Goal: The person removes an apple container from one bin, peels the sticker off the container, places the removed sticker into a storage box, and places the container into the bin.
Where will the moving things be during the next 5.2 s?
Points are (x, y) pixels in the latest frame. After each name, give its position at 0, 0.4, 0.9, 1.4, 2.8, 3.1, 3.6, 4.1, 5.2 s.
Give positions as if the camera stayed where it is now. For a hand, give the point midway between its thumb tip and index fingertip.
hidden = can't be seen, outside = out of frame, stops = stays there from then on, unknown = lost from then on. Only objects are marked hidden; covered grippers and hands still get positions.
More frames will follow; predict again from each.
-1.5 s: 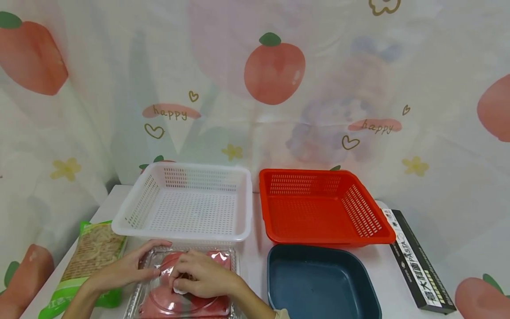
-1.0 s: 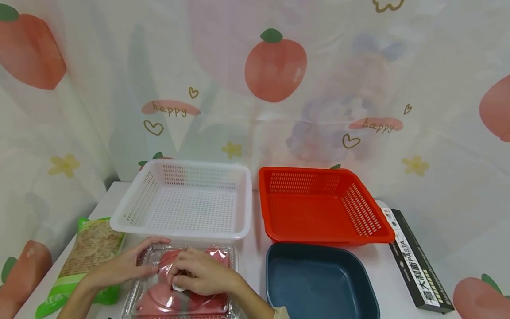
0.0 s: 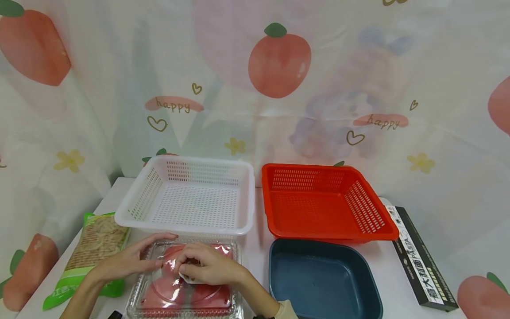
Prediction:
white printed fruit sticker: (188, 276) (190, 276) (190, 275) (192, 273) (194, 271) stops
right hand: (188, 270) (189, 268) (189, 267) (189, 264) (189, 259) (192, 257) (193, 253) (190, 260) (190, 260)

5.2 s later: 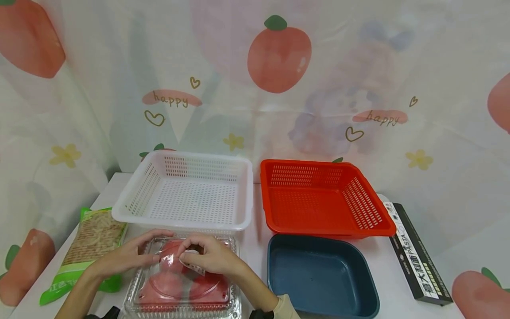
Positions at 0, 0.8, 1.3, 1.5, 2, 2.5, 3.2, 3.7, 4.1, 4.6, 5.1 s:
white printed fruit sticker: (193, 265) (197, 259) (191, 262) (191, 262) (191, 260) (191, 256) (188, 258) (183, 256) (177, 251) (186, 244) (183, 245)
right hand: (189, 256) (191, 249) (193, 245) (194, 244) (197, 241) (199, 239) (199, 239) (193, 241) (196, 244) (200, 239) (195, 241)

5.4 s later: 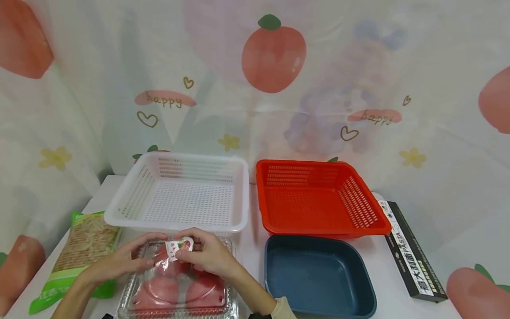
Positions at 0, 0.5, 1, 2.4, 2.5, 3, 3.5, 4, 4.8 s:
white printed fruit sticker: (179, 248) (179, 245) (178, 246) (175, 251) (176, 251) (182, 247) (207, 245) (249, 241) (290, 251)
right hand: (185, 245) (185, 247) (186, 249) (186, 248) (185, 248) (192, 244) (215, 245) (256, 241) (297, 251)

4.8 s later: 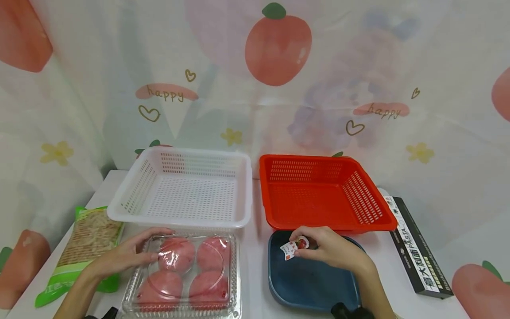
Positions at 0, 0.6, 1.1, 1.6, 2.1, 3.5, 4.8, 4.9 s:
white printed fruit sticker: (294, 247) (298, 251) (298, 263) (298, 267) stops
right hand: (301, 248) (304, 252) (307, 261) (306, 266) (306, 270) (300, 274) (303, 270) (303, 268)

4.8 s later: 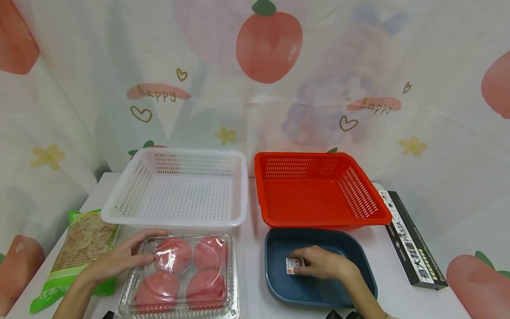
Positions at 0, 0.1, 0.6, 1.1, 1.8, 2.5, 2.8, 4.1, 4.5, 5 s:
left hand: (170, 242) (170, 242) (170, 242) (171, 242) (171, 242) (171, 242) (171, 242) (171, 241) (160, 239) (152, 248)
right hand: (299, 267) (299, 264) (302, 263) (308, 269) (313, 269) (318, 268) (319, 268) (314, 263) (277, 245) (241, 252)

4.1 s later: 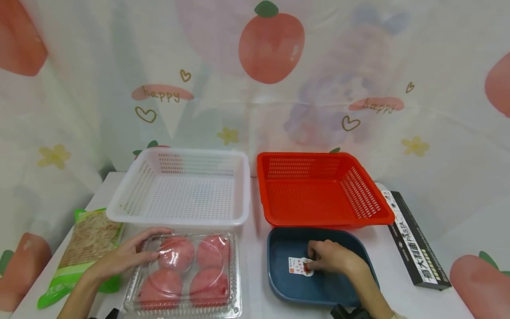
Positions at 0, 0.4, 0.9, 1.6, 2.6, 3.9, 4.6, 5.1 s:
left hand: (175, 240) (164, 237) (156, 246) (155, 245) (160, 248) (163, 250) (159, 254) (153, 257)
right hand: (316, 263) (280, 244) (244, 250) (241, 246) (236, 252) (235, 256) stops

